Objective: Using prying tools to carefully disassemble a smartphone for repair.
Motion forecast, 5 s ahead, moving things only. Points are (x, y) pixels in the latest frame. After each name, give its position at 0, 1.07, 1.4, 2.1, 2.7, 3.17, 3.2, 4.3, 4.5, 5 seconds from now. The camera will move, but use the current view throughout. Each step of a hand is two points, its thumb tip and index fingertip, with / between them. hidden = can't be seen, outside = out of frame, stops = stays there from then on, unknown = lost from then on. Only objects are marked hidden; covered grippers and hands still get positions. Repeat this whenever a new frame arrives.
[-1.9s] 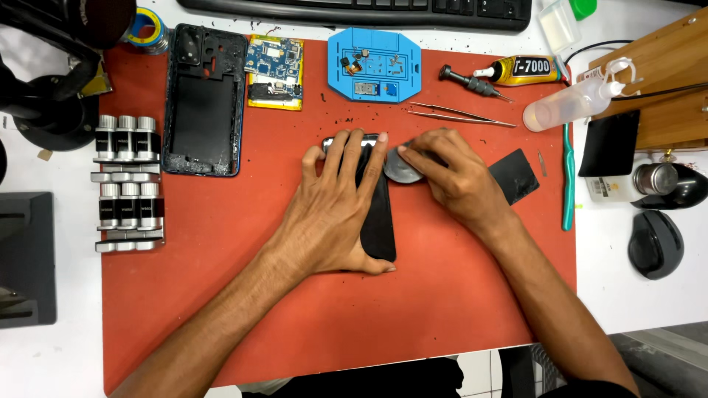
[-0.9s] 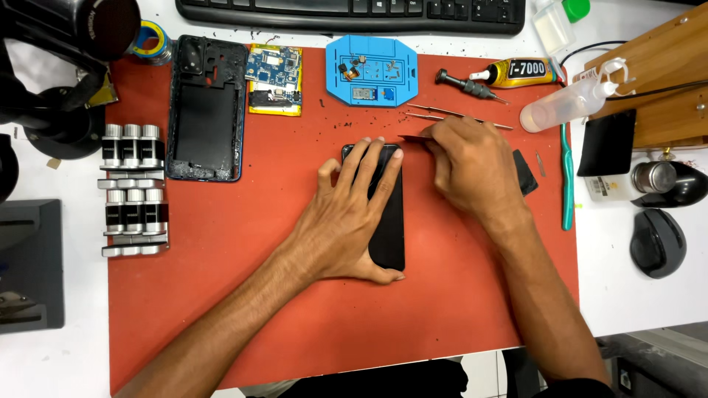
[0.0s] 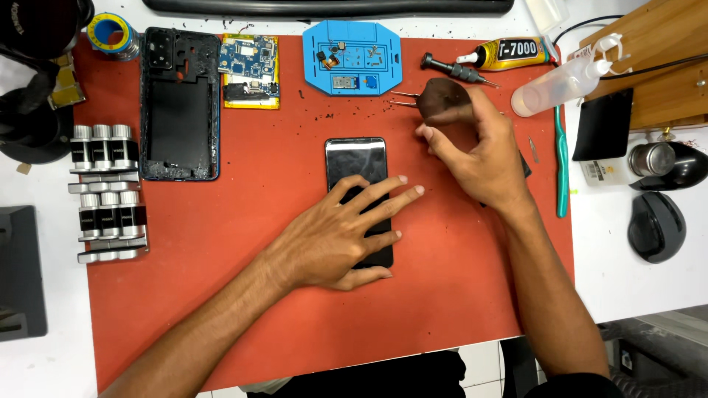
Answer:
black smartphone screen assembly: (358, 202) (358, 205) (358, 205) (360, 206) (354, 202) (345, 201) (344, 201) (325, 210) stops
thin metal prying blade: (449, 114) (451, 121) (436, 124) (445, 129) (436, 133) (438, 138) (439, 138) (411, 217) (407, 215) (403, 211)
left hand: (390, 270)/(393, 237) (391, 227)/(397, 161) (379, 184)/(323, 173) (338, 239)/(394, 217) (333, 259)/(390, 214) (320, 252)/(379, 211) (319, 252)/(378, 212) (404, 250)/(344, 193) (406, 239)/(352, 191) (399, 228)/(360, 190)
right hand: (426, 127)/(433, 96) (451, 117)/(418, 111) (422, 125)/(413, 128) (439, 112)/(423, 111) (427, 117)/(414, 124) (420, 125)/(410, 141) (420, 125)/(410, 141) (408, 198)/(412, 203) (413, 200)/(410, 204) (411, 196)/(412, 210)

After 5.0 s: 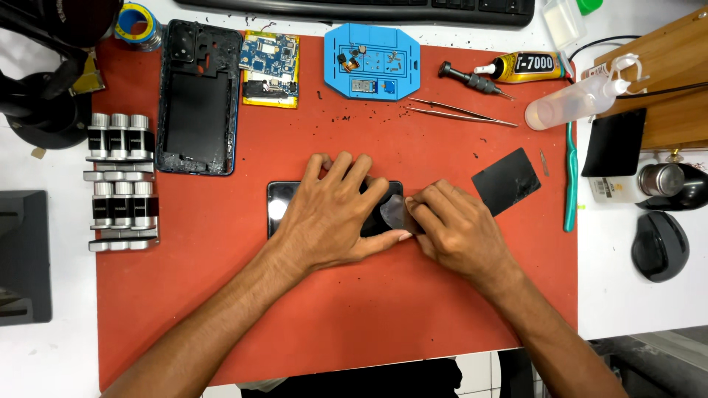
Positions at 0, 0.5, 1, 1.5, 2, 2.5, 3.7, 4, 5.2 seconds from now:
thin metal prying blade: (413, 216) (414, 221) (412, 208) (412, 212) (412, 214) (410, 202) (428, 194) (435, 195) (494, 168)
left hand: (408, 232)/(371, 192) (408, 241)/(369, 191) (400, 222)/(373, 190) (402, 230)/(370, 191) (404, 231)/(369, 191) (399, 218)/(375, 187) (402, 249)/(366, 187) (403, 248)/(364, 189) (401, 230)/(381, 174)
right hand: (421, 202)/(422, 215) (423, 209)/(419, 211) (423, 197)/(418, 205) (433, 195)/(415, 203) (423, 190)/(415, 205) (428, 183)/(417, 195) (410, 183)/(418, 177) (414, 183)/(422, 175) (490, 155)/(469, 196)

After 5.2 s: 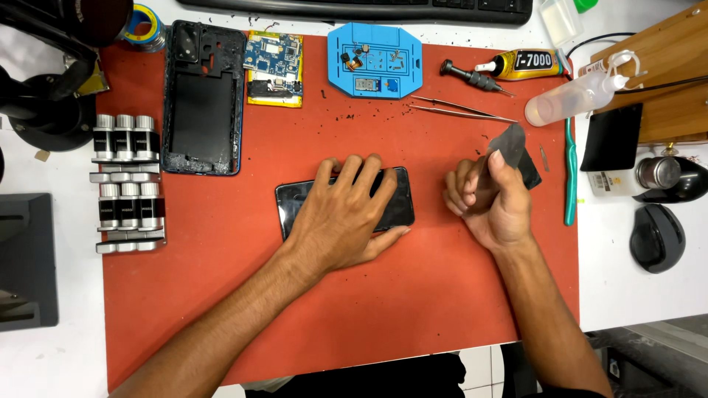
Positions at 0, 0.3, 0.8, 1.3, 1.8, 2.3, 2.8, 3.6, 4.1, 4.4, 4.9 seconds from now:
thin metal prying blade: (497, 166) (490, 168) (489, 164) (453, 187) (440, 168) (442, 170) (442, 175) (434, 175) (446, 167) (453, 162) (442, 171)
left hand: (405, 228)/(386, 173) (406, 228)/(382, 173) (407, 228)/(381, 172) (404, 234)/(387, 174) (408, 219)/(393, 168) (408, 215)/(401, 169) (409, 216)/(392, 155) stops
right hand: (493, 154)/(472, 194) (491, 154)/(468, 179) (492, 146)/(475, 159) (428, 177)/(435, 179) (416, 153)/(426, 174) (420, 156)/(430, 177) (419, 166)/(431, 180) (417, 170)/(453, 190) (422, 163)/(427, 179) (428, 155)/(420, 158) (421, 153)/(428, 175)

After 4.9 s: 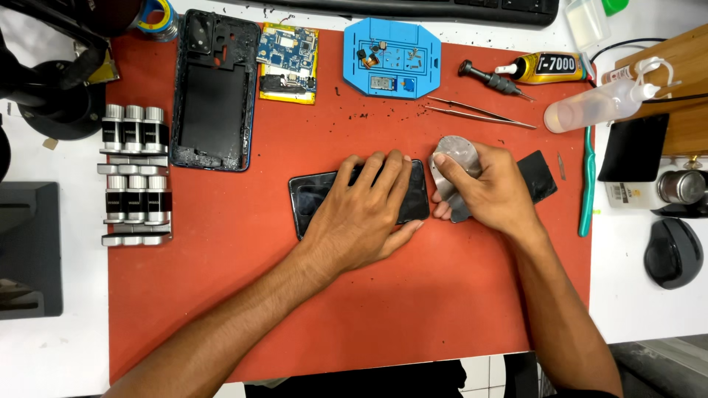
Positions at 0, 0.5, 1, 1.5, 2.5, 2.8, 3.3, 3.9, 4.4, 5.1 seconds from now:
thin metal prying blade: (457, 175) (447, 174) (445, 178) (446, 176) (448, 180) (447, 182) (445, 175) (447, 180) stops
right hand: (436, 156)/(442, 178) (425, 163)/(438, 190) (418, 176)/(436, 196) (421, 173)/(437, 194) (421, 179)/(432, 197) (424, 177)/(432, 199) (417, 170)/(429, 187) (419, 180)/(430, 196) (418, 176)/(432, 196) (414, 181)/(427, 196)

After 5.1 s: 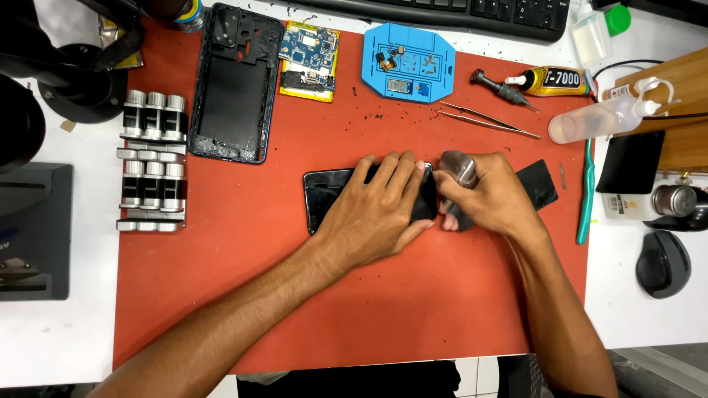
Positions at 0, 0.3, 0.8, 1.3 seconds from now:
thin metal prying blade: (456, 185) (457, 190) (459, 205) (459, 210)
right hand: (426, 183)/(438, 198) (430, 191)/(439, 206) (433, 205)/(446, 225) (437, 211)/(445, 231)

